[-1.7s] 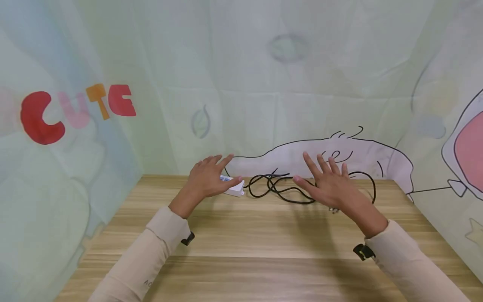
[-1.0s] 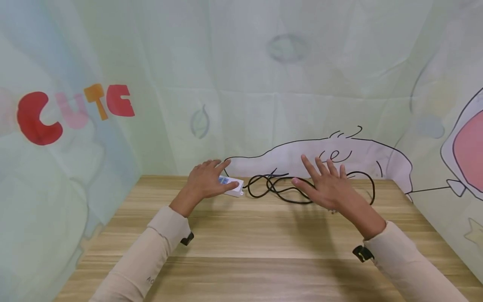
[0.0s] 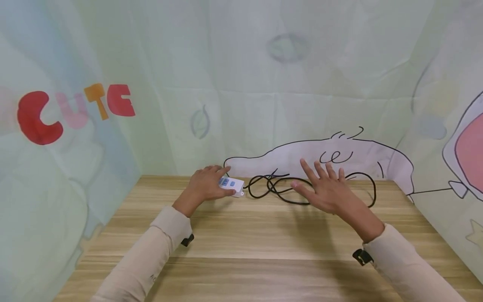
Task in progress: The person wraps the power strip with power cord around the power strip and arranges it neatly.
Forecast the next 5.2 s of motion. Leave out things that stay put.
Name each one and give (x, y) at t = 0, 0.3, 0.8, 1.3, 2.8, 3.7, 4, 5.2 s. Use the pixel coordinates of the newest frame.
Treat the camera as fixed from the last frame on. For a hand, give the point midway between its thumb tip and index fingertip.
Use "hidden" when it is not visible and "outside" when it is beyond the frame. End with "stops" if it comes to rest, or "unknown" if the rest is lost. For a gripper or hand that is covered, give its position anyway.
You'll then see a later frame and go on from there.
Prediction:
white power strip with black cord: (230, 185) (230, 185) (230, 185) (230, 185) (230, 185) (231, 185) (231, 182) (235, 169)
left hand: (223, 179) (222, 181) (223, 182) (223, 183) (223, 186) (224, 187) (224, 183) (229, 170)

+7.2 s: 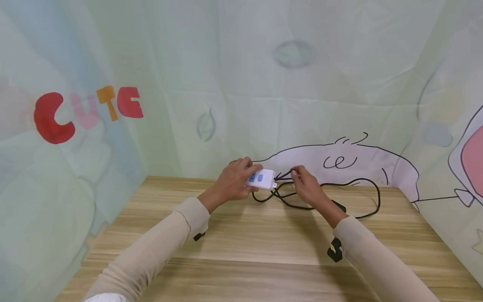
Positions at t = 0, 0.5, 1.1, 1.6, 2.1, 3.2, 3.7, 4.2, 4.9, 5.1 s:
right hand: (281, 170) (282, 167) (276, 163) (272, 172) (265, 181) (263, 192) (262, 193) (263, 193) (261, 189) (261, 188)

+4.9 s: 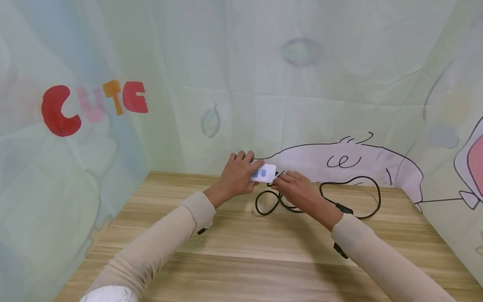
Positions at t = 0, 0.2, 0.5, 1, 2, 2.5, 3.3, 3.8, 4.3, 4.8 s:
left hand: (252, 171) (253, 173) (254, 174) (252, 174) (254, 176) (255, 177) (257, 179) stops
right hand: (264, 186) (264, 185) (263, 184) (264, 183) (265, 182) (266, 181) (264, 178) (265, 176) stops

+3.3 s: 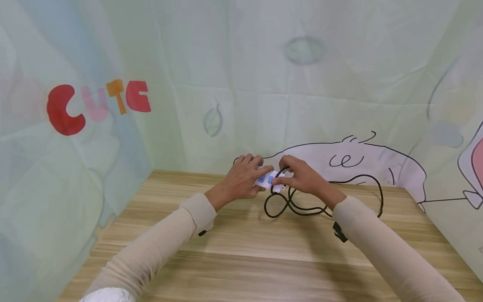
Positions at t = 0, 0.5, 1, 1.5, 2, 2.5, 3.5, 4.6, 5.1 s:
white power strip with black cord: (268, 180) (269, 180) (269, 180) (269, 177) (268, 176) (268, 173) (265, 170) stops
left hand: (260, 178) (262, 179) (265, 180) (262, 177) (262, 177) (261, 173) (257, 171) (255, 168) (253, 168)
right hand: (267, 177) (267, 175) (266, 175) (266, 173) (265, 170) (263, 176) (262, 183) (260, 194) (262, 195)

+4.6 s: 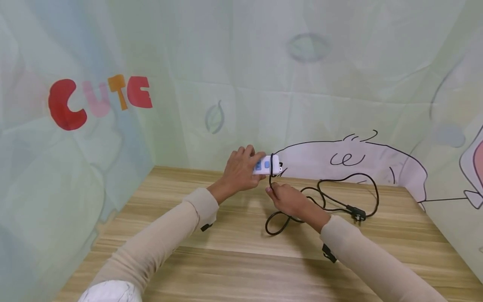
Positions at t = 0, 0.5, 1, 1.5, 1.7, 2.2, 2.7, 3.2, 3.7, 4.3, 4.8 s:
white power strip with black cord: (265, 165) (264, 165) (262, 166) (260, 166) (261, 166) (260, 166) (258, 165) (259, 165) (261, 169) (262, 173) (262, 176)
right hand: (260, 192) (262, 193) (262, 194) (263, 195) (263, 196) (264, 198) (263, 201) (265, 202) (265, 198) (267, 185) (267, 179)

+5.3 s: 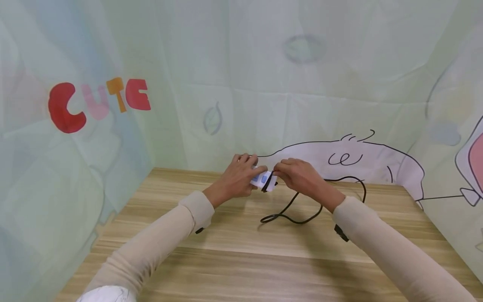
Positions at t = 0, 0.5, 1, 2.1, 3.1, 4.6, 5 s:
white power strip with black cord: (263, 180) (266, 182) (268, 181) (270, 175) (270, 168) (265, 163) (264, 163)
left hand: (252, 177) (256, 180) (259, 180) (262, 174) (262, 169) (255, 165) (254, 164)
right hand: (266, 174) (267, 171) (268, 167) (271, 166) (269, 179) (261, 187) (262, 188)

